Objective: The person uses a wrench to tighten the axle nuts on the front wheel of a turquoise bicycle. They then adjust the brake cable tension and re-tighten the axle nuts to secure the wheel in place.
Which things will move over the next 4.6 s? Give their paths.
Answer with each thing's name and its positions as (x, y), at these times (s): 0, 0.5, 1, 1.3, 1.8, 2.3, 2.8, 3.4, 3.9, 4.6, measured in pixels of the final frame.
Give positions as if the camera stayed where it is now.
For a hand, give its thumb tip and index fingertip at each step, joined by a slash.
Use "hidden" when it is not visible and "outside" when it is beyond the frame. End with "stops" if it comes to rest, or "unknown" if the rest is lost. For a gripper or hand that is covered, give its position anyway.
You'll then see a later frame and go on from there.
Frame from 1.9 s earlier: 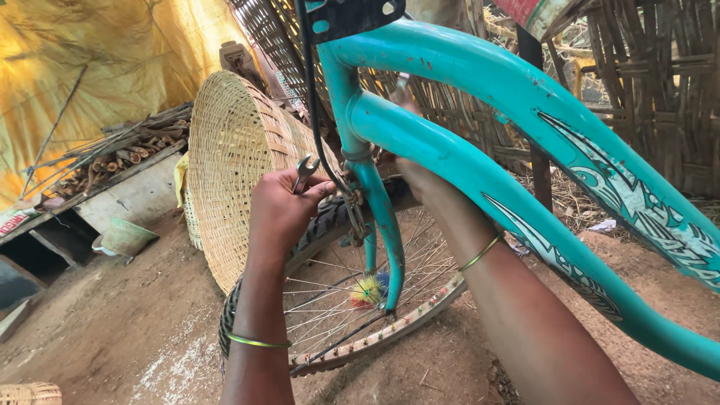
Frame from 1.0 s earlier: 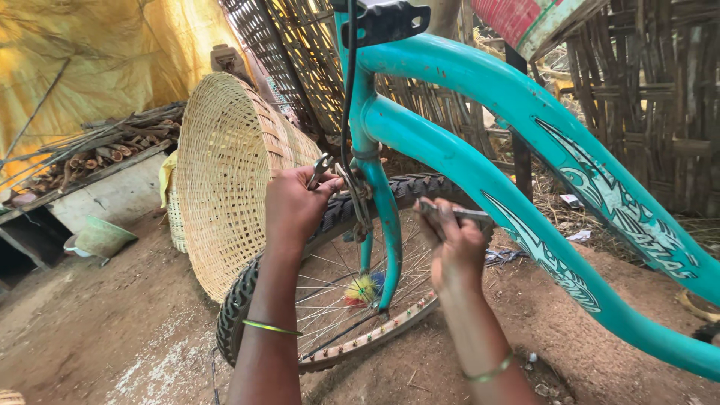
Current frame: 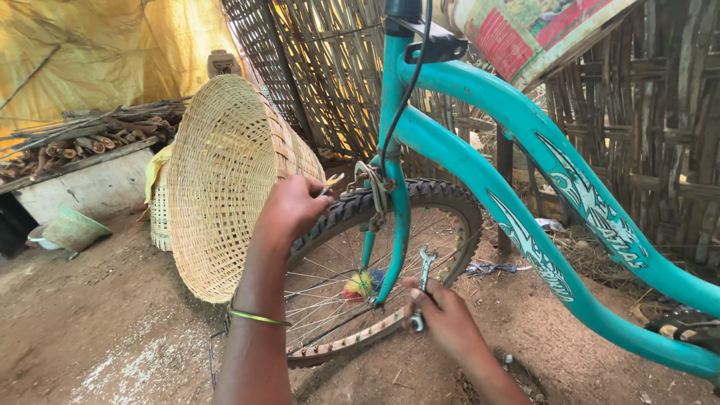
steel open-ended wrench: (324, 190) (332, 184) (350, 178) (353, 183) (322, 163) (348, 173) (318, 178) (351, 182) (354, 179) (363, 185)
slim steel open-ended wrench: (423, 287) (442, 267) (445, 268) (449, 267) stops
left hand: (329, 201)/(330, 198) (337, 191)/(332, 183) (353, 188)/(349, 185) (355, 191)/(348, 199) (338, 161)/(334, 171) (363, 173)/(351, 180) (329, 182)/(335, 191) (356, 187)/(352, 193) (340, 185)/(347, 189) (370, 199)/(363, 198)
right hand: (417, 293)/(405, 285) (439, 277)/(430, 262) (441, 277)/(429, 262) (445, 274)/(432, 259) (445, 270)/(433, 258) (445, 275)/(432, 262) (443, 271)/(432, 264) (448, 272)/(436, 261) (451, 272)/(439, 263) (446, 273)/(433, 262)

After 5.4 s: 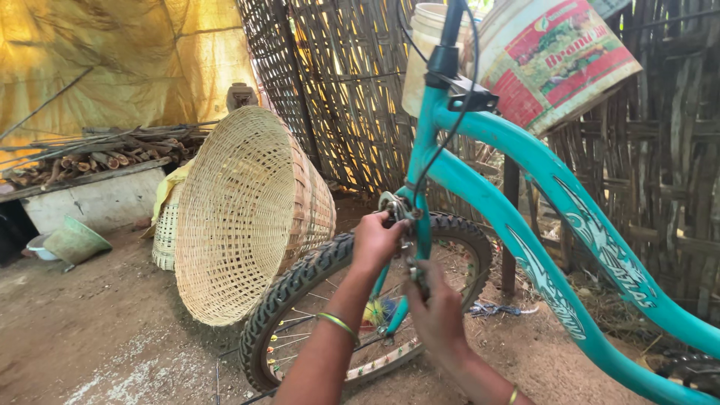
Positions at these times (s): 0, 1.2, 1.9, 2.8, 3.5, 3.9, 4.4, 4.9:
steel open-ended wrench: (390, 217) (358, 192) (340, 179) (380, 186) (400, 200) (393, 209) (385, 237) (389, 230)
slim steel open-ended wrench: (419, 278) (340, 134) (493, 119) (485, 174) (432, 191) (420, 209) (393, 274) (397, 265)
left hand: (406, 221)/(401, 223) (375, 190)/(363, 177) (358, 185)/(353, 179) (392, 186)/(390, 184) (412, 199)/(408, 190) (406, 215)/(406, 203) (383, 239)/(377, 242) (382, 238)/(385, 238)
right hand: (407, 280)/(412, 267) (348, 147)/(353, 146) (481, 124)/(479, 128) (482, 185)/(488, 177) (424, 197)/(427, 169) (416, 217)/(422, 208) (403, 283)/(407, 269) (391, 276)/(386, 265)

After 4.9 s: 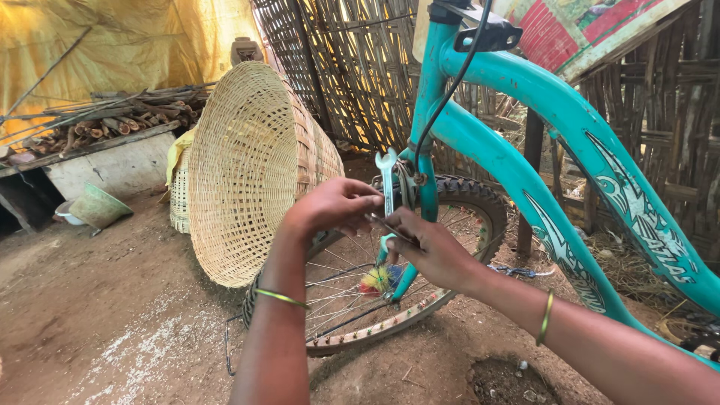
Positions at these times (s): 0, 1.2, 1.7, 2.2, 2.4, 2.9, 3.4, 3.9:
steel open-ended wrench: (388, 194) (400, 176) (393, 166) (383, 168) (396, 183) (397, 194) (305, 161) (300, 166)
slim steel open-ended wrench: (396, 232) (453, 165) (426, 157) (412, 174) (412, 199) (414, 232) (483, 157) (472, 188)
left hand: (380, 202)/(384, 202) (392, 178)/(394, 169) (377, 160)/(374, 156) (377, 172)/(374, 174) (399, 191)/(396, 212) (400, 217)/(407, 223) (300, 168)/(299, 173) (294, 174)/(296, 169)
right hand: (390, 244)/(385, 232) (431, 179)/(443, 163) (414, 162)/(432, 164) (405, 178)/(425, 178) (407, 203)/(422, 199) (406, 238)/(413, 221) (466, 159)/(462, 165) (448, 186)/(459, 188)

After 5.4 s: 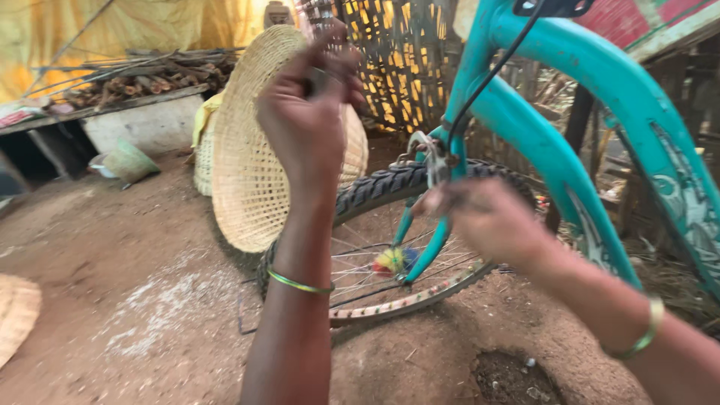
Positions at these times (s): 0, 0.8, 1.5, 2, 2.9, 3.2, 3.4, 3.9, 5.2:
steel open-ended wrench: (318, 81) (247, 53) (430, 87) (513, 260) (394, 252) (378, 270) (367, 276) (389, 281) (398, 262)
slim steel open-ended wrench: (456, 200) (580, 163) (557, 273) (527, 269) (501, 277) (469, 297) (468, 295) (464, 294) (437, 300)
left hand: (346, 63)/(337, 38) (253, 40)/outside (444, 110)/(438, 90) (521, 304)/(534, 282) (394, 253)/(399, 257) (383, 277)/(380, 271) (371, 280)/(368, 272) (386, 290)/(387, 288) (402, 261)/(406, 257)
right hand: (433, 205)/(420, 209) (488, 162)/(448, 110) (536, 249)/(503, 242) (524, 252)/(504, 251) (482, 264)/(460, 267) (453, 301)/(452, 290) (460, 303)/(451, 287) (458, 298)/(447, 284) (438, 296)/(429, 292)

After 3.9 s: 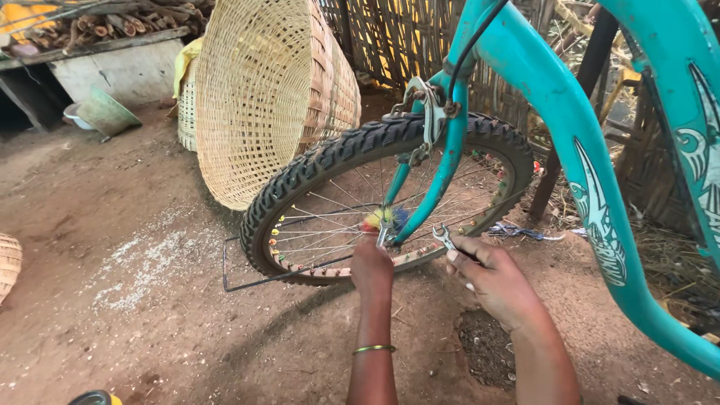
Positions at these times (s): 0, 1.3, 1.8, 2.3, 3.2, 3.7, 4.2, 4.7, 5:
steel open-ended wrench: (381, 240) (391, 220) (392, 222) (368, 228) (386, 232) (391, 234) (384, 235) (356, 244) (336, 239)
slim steel open-ended wrench: (459, 252) (429, 259) (421, 241) (447, 232) (508, 212) (462, 222) (451, 218) (460, 212) (473, 218)
left hand: (377, 249)/(379, 247) (395, 220)/(399, 215) (397, 221)/(399, 217) (375, 225)/(383, 222) (394, 222)/(406, 222) (401, 224)/(413, 220) (389, 227)/(407, 221) (361, 234)/(383, 228) (343, 230)/(364, 224)
right hand: (453, 255)/(441, 242) (430, 255)/(422, 251) (422, 238)/(414, 231) (450, 220)/(442, 208) (488, 215)/(494, 190) (461, 231)/(457, 199) (452, 228)/(449, 213) (461, 222)/(458, 202) (477, 229)/(471, 202)

